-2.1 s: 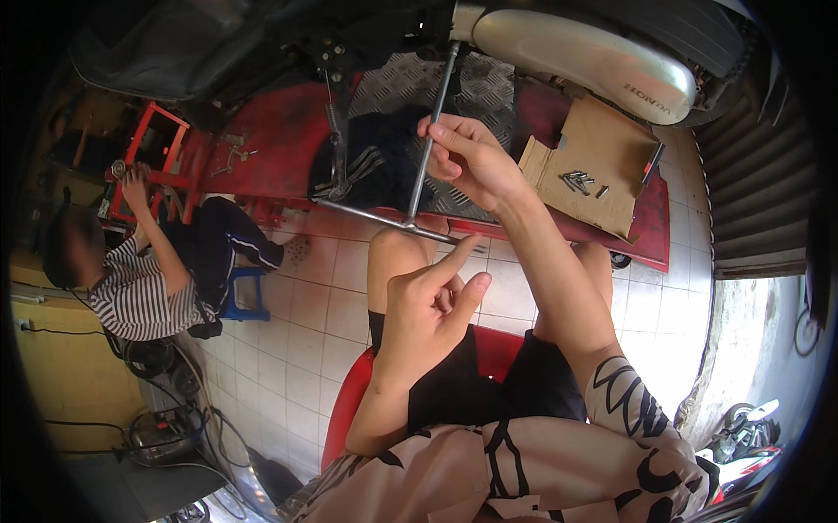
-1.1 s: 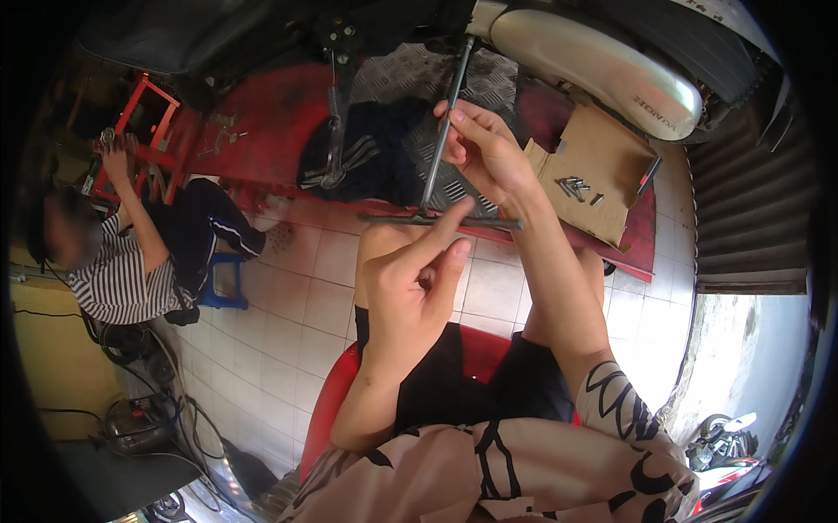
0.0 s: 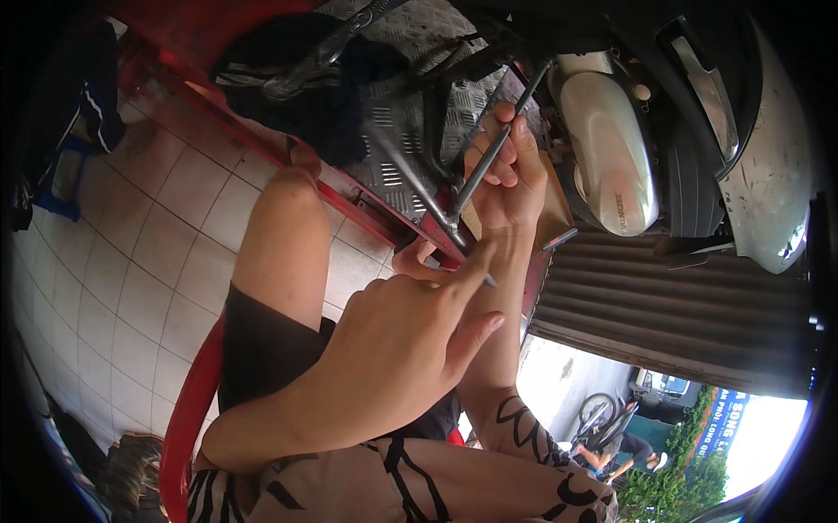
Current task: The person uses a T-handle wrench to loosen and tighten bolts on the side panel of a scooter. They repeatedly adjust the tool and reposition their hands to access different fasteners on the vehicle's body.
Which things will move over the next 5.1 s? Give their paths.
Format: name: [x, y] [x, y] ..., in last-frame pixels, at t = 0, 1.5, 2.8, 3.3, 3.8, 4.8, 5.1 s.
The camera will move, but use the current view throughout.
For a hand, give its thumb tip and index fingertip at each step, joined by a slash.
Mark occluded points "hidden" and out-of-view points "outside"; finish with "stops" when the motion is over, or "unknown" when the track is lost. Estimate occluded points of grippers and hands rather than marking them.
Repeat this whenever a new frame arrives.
metal T-handle wrench: [496, 146] [509, 140] [539, 255] [519, 236] [526, 232] [525, 224] [542, 228]
small steel bolt: hidden hidden hidden [511, 123] [516, 114] [556, 116] hidden
left hand: [474, 322]/[482, 231] [458, 230]/[490, 184] [480, 197]/[484, 193] [512, 119]/[509, 125] [524, 126]/[521, 133] [552, 130]/[555, 139] [561, 166]/[560, 181]
right hand: [525, 116]/[505, 111] [529, 104]/[505, 99] [540, 241]/[539, 264] [521, 234]/[517, 264] [538, 230]/[528, 262] [542, 213]/[519, 241] [561, 213]/[545, 238]

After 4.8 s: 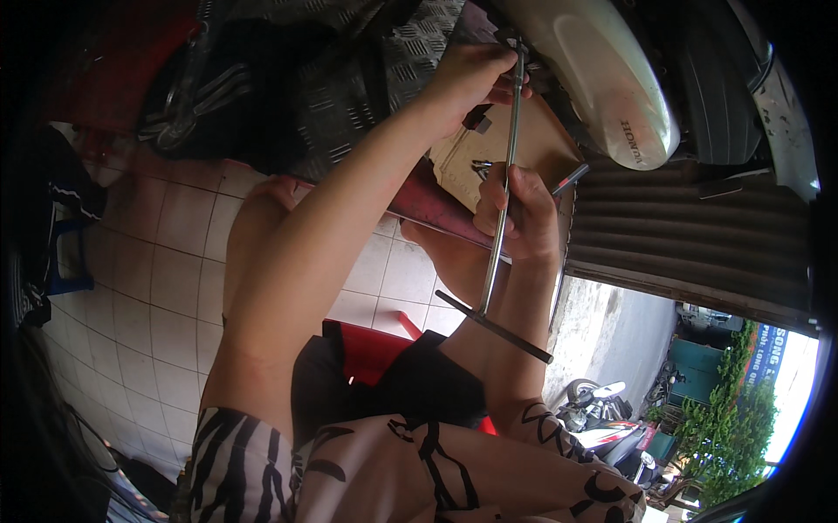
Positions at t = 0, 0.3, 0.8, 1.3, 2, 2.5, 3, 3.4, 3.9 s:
metal T-handle wrench: [507, 180] [527, 183] [537, 193] [551, 188] [516, 173] [483, 163] [479, 140] [479, 144] [491, 147]
left hand: [517, 57]/[525, 67] [536, 99]/[542, 117] [536, 101]/[542, 123] [538, 88]/[544, 102] [535, 69]/[528, 81] [519, 65]/[501, 46] [436, 277]/[413, 217] [460, 304]/[419, 230] [457, 277]/[433, 212]
right hand: [523, 164]/[502, 204] [545, 161]/[529, 197] [553, 156]/[540, 191] [548, 141]/[546, 177] [525, 190]/[498, 216] [473, 179]/[462, 200] [468, 127]/[446, 143] [461, 117]/[441, 126] [475, 111]/[454, 117]

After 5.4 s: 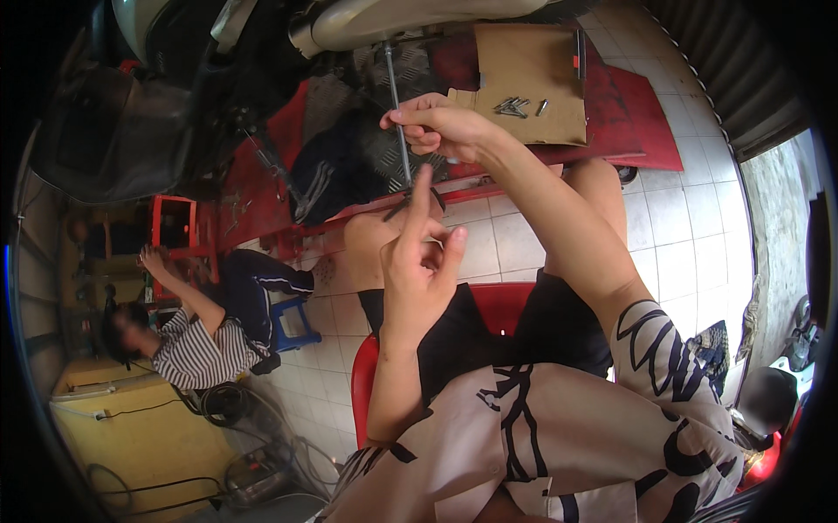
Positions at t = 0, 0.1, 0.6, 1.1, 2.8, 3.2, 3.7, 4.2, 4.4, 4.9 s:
metal T-handle wrench: [398, 120] [399, 120] [404, 118] [400, 114] [409, 117] [404, 116] [429, 114] [540, 107] [541, 107] [548, 121]
left hand: [459, 231]/[424, 181] [465, 241]/[437, 193] [447, 230]/[392, 185] [467, 219]/[425, 169] [397, 210]/[422, 220] [409, 183]/[419, 169] [456, 198]/[450, 180] [501, 124]/[501, 114] [501, 116]/[500, 110] [449, 90]/[457, 89]
right hand: [394, 118]/[386, 128] [393, 115]/[385, 127] [396, 102]/[389, 120] [398, 104]/[391, 120] [401, 99]/[399, 116] [399, 94]/[395, 113] [415, 95]/[423, 116] [528, 100]/[552, 130] [530, 101]/[552, 131] [528, 115]/[508, 106]

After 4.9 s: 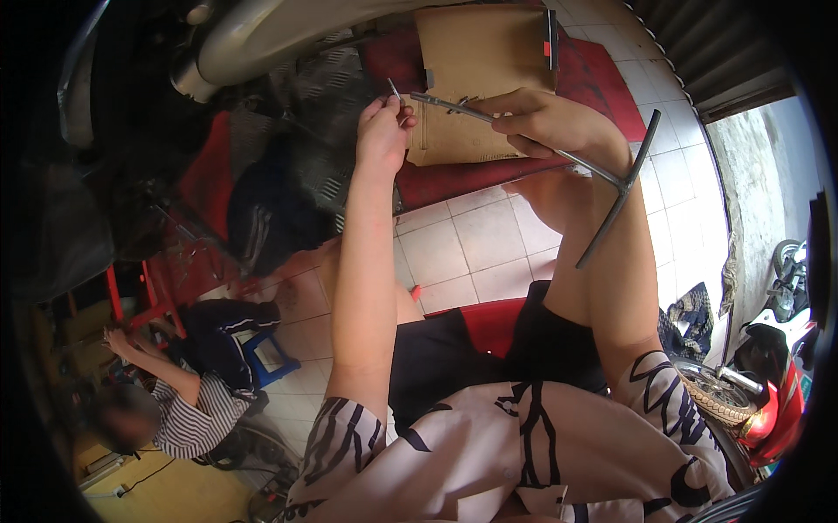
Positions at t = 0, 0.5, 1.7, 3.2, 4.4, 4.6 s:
metal T-handle wrench: [526, 132] [516, 132] [439, 150] [444, 137] [406, 149] [402, 143]
small steel bolt: [394, 89] [386, 88] [388, 25] hidden hidden hidden
left hand: [393, 94]/[402, 92] [392, 90]/[402, 88] [387, 54]/[405, 45] [398, 64]/[419, 68] [426, 292]/[383, 227] [491, 281]/[458, 225]
right hand: [503, 129]/[473, 114] [497, 130]/[466, 111] [435, 154]/[420, 154] [436, 140]/[440, 173] [394, 137]/[399, 159] [393, 131]/[394, 153]

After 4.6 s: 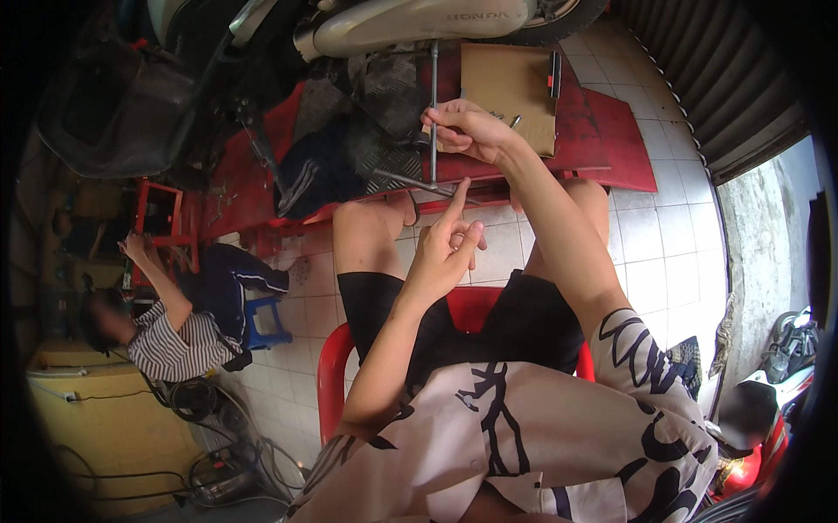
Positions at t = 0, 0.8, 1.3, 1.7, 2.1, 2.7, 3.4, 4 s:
left hand: [477, 223]/[461, 180] [451, 202]/[437, 174] [444, 194]/[409, 166] [451, 199]/[416, 165] [454, 198]/[448, 185] [469, 209]/[467, 184] [497, 220]/[460, 155] [477, 210]/[445, 166]
right hand: [430, 110]/[427, 126] [438, 115]/[441, 130] [434, 110]/[430, 124] [437, 102]/[432, 116] [440, 97]/[433, 108] [429, 122]/[431, 136] [433, 110]/[430, 121] [440, 97]/[433, 110]

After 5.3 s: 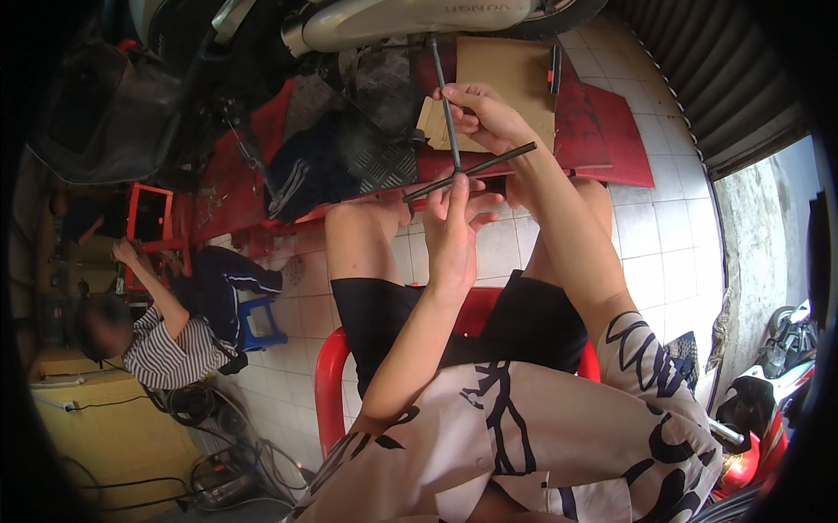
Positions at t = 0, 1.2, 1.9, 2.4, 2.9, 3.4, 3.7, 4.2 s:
metal T-handle wrench: [446, 107] [543, 100] [570, 121] [563, 123] [485, 139] [544, 126] [542, 123] [541, 117]
small steel bolt: hidden hidden [482, 88] [469, 87] [474, 42] [523, 28] [520, 27] hidden
left hand: [465, 177]/[469, 171] [489, 136]/[493, 122] [486, 91]/[485, 86] [475, 92]/[480, 89] [461, 51]/[473, 56] [509, 34]/[518, 40] stops
right hand: [445, 90]/[434, 100] [527, 90]/[527, 105] [565, 114]/[555, 111] [563, 123]/[545, 120] [488, 125]/[481, 129] [547, 111]/[535, 110] [545, 105]/[532, 107] [539, 94]/[531, 100]

